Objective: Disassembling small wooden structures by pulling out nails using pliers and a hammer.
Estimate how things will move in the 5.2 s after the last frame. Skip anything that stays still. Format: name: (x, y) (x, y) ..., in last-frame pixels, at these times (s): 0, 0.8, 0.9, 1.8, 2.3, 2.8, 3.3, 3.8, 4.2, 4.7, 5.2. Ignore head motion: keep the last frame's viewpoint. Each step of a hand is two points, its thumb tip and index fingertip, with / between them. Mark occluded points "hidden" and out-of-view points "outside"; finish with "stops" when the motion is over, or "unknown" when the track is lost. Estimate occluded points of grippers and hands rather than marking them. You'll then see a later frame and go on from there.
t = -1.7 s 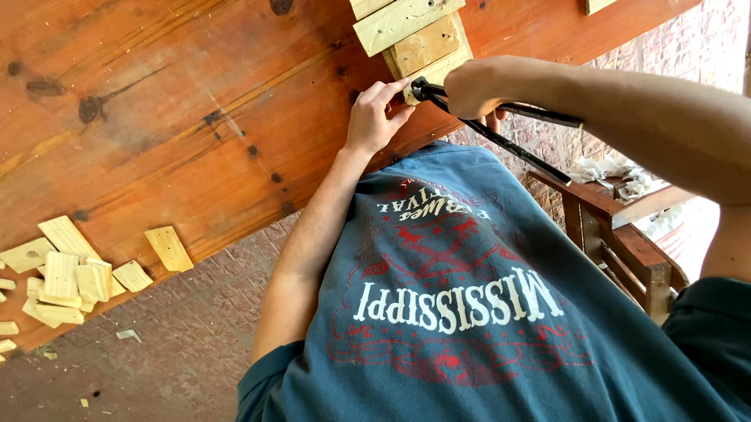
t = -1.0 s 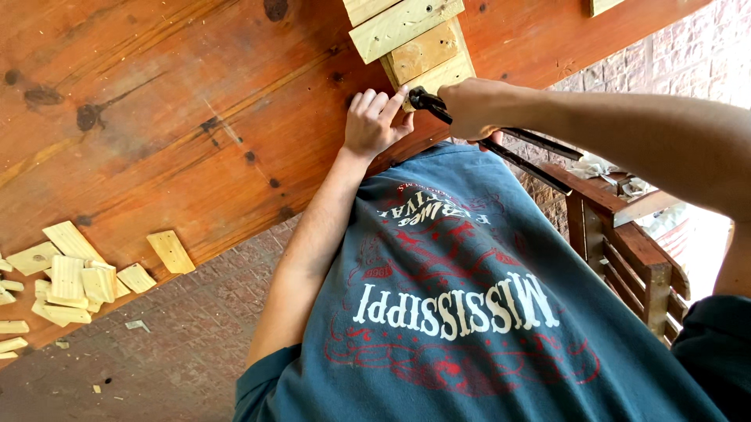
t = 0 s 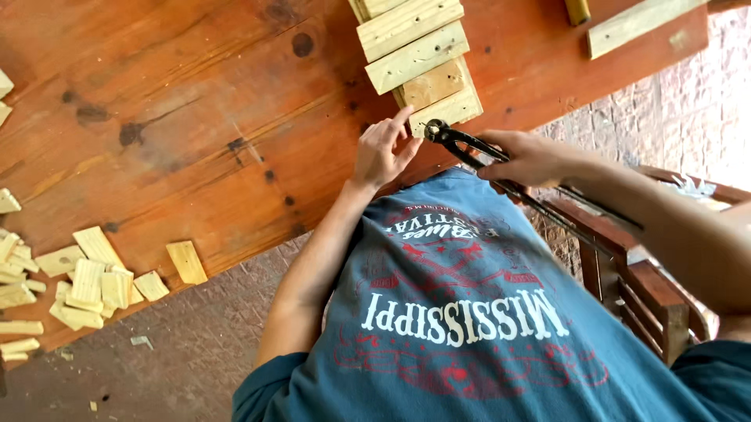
long black pincer pliers: (519, 176) (498, 161) (501, 159) (501, 158) (525, 141) (535, 121) (538, 99) (542, 106) (543, 105) (553, 110) (539, 101)
small metal nail: (420, 128) (301, 20) outside outside hidden hidden hidden hidden hidden hidden hidden
left hand: (421, 138)/(412, 103) (305, 33)/(308, 30) outside outside (438, 56)/(437, 34) (443, 55)/(448, 22) (440, 54)/(448, 22) (438, 54)/(445, 27) (438, 54)/(448, 25) (433, 54)/(443, 25) (433, 58)/(446, 25)
right hand: (481, 175)/(471, 155) (472, 153)/(458, 129) (473, 149)/(463, 126) (474, 142)/(465, 120) (495, 125)/(486, 110) (499, 112)/(495, 109) (499, 84)/(495, 97) (518, 86)/(504, 103) (508, 86)/(499, 97) (533, 96)/(488, 100) (512, 85)/(505, 103)

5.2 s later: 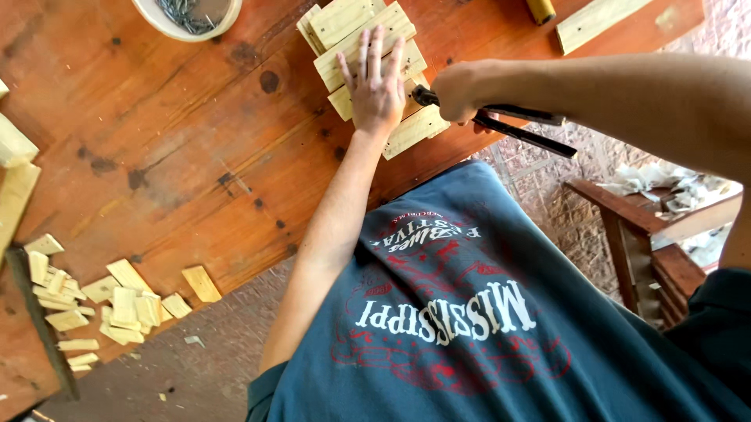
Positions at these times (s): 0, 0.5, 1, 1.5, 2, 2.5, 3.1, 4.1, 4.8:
long black pincer pliers: (493, 114) (500, 151) (466, 170) (441, 163) (452, 162) (448, 157) (469, 147) (486, 141) (473, 15)
small metal nail: hidden hidden (388, 125) (302, 106) (206, 30) hidden hidden hidden hidden
small metal nail: hidden hidden hidden hidden hidden hidden (375, 117) (441, 66) hidden
left hand: (396, 71)/(402, 39) (400, 74)/(400, 52) (386, 124)/(390, 123) (293, 110)/(298, 108) (199, 39)/(205, 35) (301, 95)/(301, 87) (377, 132)/(373, 112) (396, 163)/(376, 139) (406, 159)/(375, 140)
right hand: (461, 103)/(461, 118) (479, 150)/(451, 124) (447, 171)/(428, 140) (410, 160)/(392, 129) (423, 150)/(423, 149) (431, 156)/(416, 130) (432, 147)/(430, 142) (461, 137)/(462, 138) (461, 33)/outside

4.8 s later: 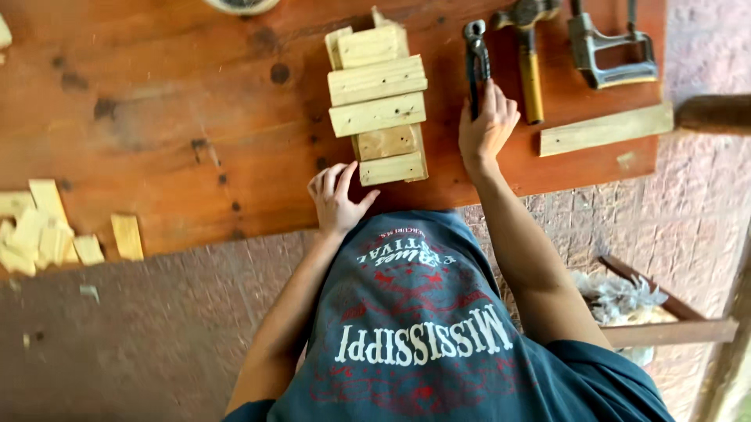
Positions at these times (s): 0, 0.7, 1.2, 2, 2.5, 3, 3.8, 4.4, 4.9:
long black pincer pliers: (480, 94) (476, 98) (476, 98) (476, 98) (476, 98) (476, 98) (476, 98) (476, 98) (467, 138)
pale wooden slat: (391, 169) (391, 169) (388, 174) (180, 229) (138, 224) (118, 231) stops
left hand: (380, 192)/(358, 164) (376, 191)/(362, 174) (368, 195)/(358, 184) (188, 253)/(186, 249) (156, 254)/(152, 249) (149, 255)/(142, 251) (345, 163)/(347, 160) (441, 139)/(442, 131) (356, 147)/(352, 138)
right hand: (465, 104)/(484, 82) (433, 165)/(432, 154) (419, 182)/(420, 167) (194, 220)/(192, 208) (150, 197)/(148, 190) (178, 221)/(182, 212) (392, 155)/(393, 148) (450, 129)/(481, 103) (457, 146)/(460, 147)

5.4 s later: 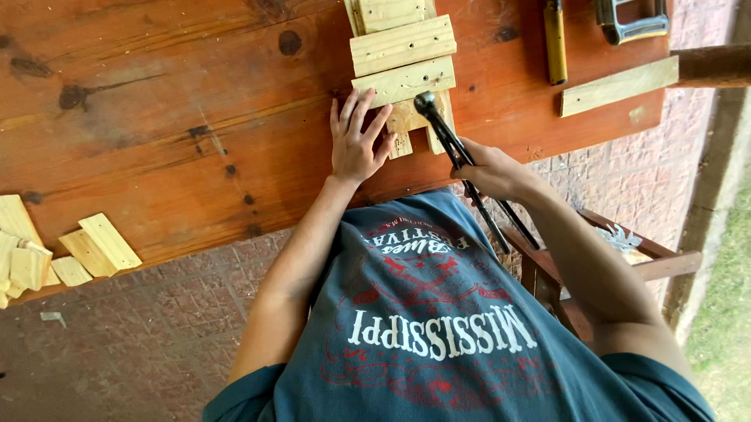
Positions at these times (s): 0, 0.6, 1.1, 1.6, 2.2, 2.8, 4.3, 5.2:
long black pincer pliers: (472, 171) (465, 164) (456, 139) (476, 151) (467, 133) (467, 132) (482, 139) (483, 129)
right hand: (457, 168)/(451, 156) (430, 164)/(427, 150) (423, 145)/(426, 151) (443, 152)/(439, 155) (439, 126)/(448, 141) (442, 124)/(450, 138) (461, 136)/(463, 142) (455, 129)/(465, 140)

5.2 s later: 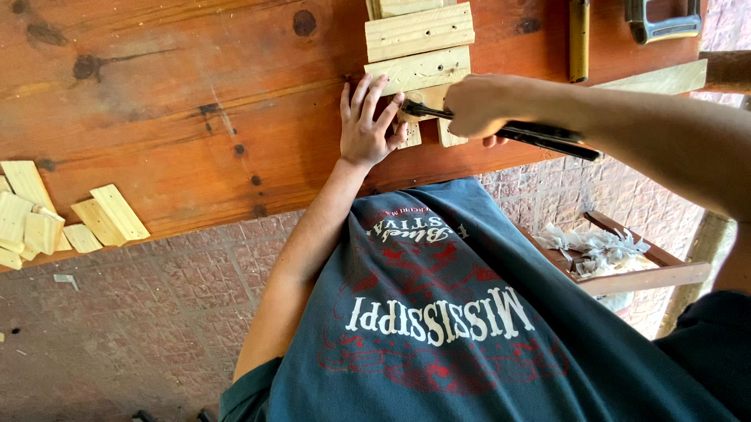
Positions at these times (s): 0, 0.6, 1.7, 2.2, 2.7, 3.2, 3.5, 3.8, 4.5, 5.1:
long black pincer pliers: (499, 127) (506, 130) (469, 169) (471, 146) (470, 145) (480, 133) (500, 105) (516, 48) (514, 57) (514, 57)
short tan wooden slat: (427, 101) (427, 101) (427, 101) (427, 101) (427, 101) (427, 101) (427, 101) (427, 101) (425, 106) (356, 119)
small metal nail: hidden hidden (386, 106) (296, 9) outside outside hidden hidden hidden hidden
left hand: (407, 122)/(403, 97) (406, 120)/(403, 96) (384, 100)/(386, 105) (291, 14)/(300, 17) outside outside (346, 27)/(346, 28) (395, 112)/(392, 111) (382, 137)/(386, 119) (333, 158)/(328, 141)
right hand: (470, 124)/(479, 135) (468, 134)/(467, 129) (458, 166)/(442, 161) (463, 146)/(441, 122) (458, 134)/(440, 106) (473, 130)/(455, 111) (489, 94)/(496, 63) (499, 51)/(531, 20) (467, 113)/(466, 96) (389, 137)/(382, 116)

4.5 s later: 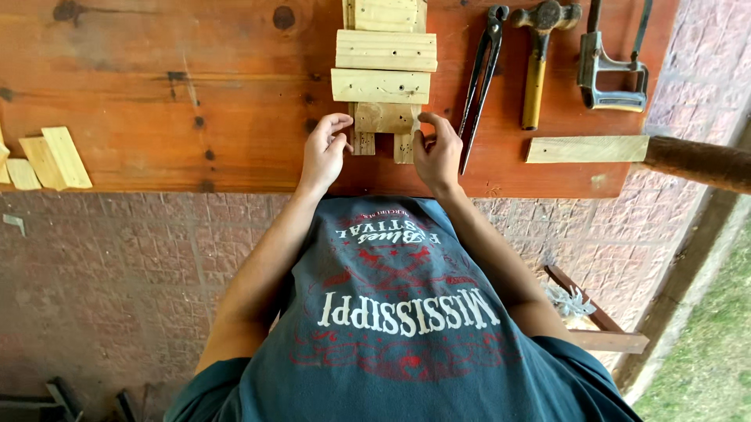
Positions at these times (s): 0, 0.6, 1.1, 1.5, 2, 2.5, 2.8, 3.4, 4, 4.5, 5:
long black pincer pliers: (480, 87) (480, 87) (480, 87) (480, 87) (480, 87) (480, 87) (480, 87) (480, 87) (475, 97) (466, 145) (454, 183)
short tan wooden slat: (385, 118) (320, 115) (151, 150) (42, 161) stops
left hand: (340, 138)/(347, 122) (290, 148)/(288, 130) (155, 198)/(150, 188) (64, 203)/(59, 201) (54, 200)/(64, 194) (116, 167)/(119, 165) (177, 135)/(184, 134) (407, 62)/(408, 51) (427, 50)/(425, 31) (414, 64)/(421, 49) (410, 85)/(416, 58)
right hand: (419, 132)/(420, 116) (343, 138)/(339, 117) (150, 169)/(143, 164) (36, 162)/(26, 166) (15, 163)/(7, 161) (167, 167)/(165, 160) (255, 150)/(252, 141) (469, 129)/(473, 122) (461, 111)/(490, 94) (459, 156)/(469, 161) (446, 192)/(435, 192)

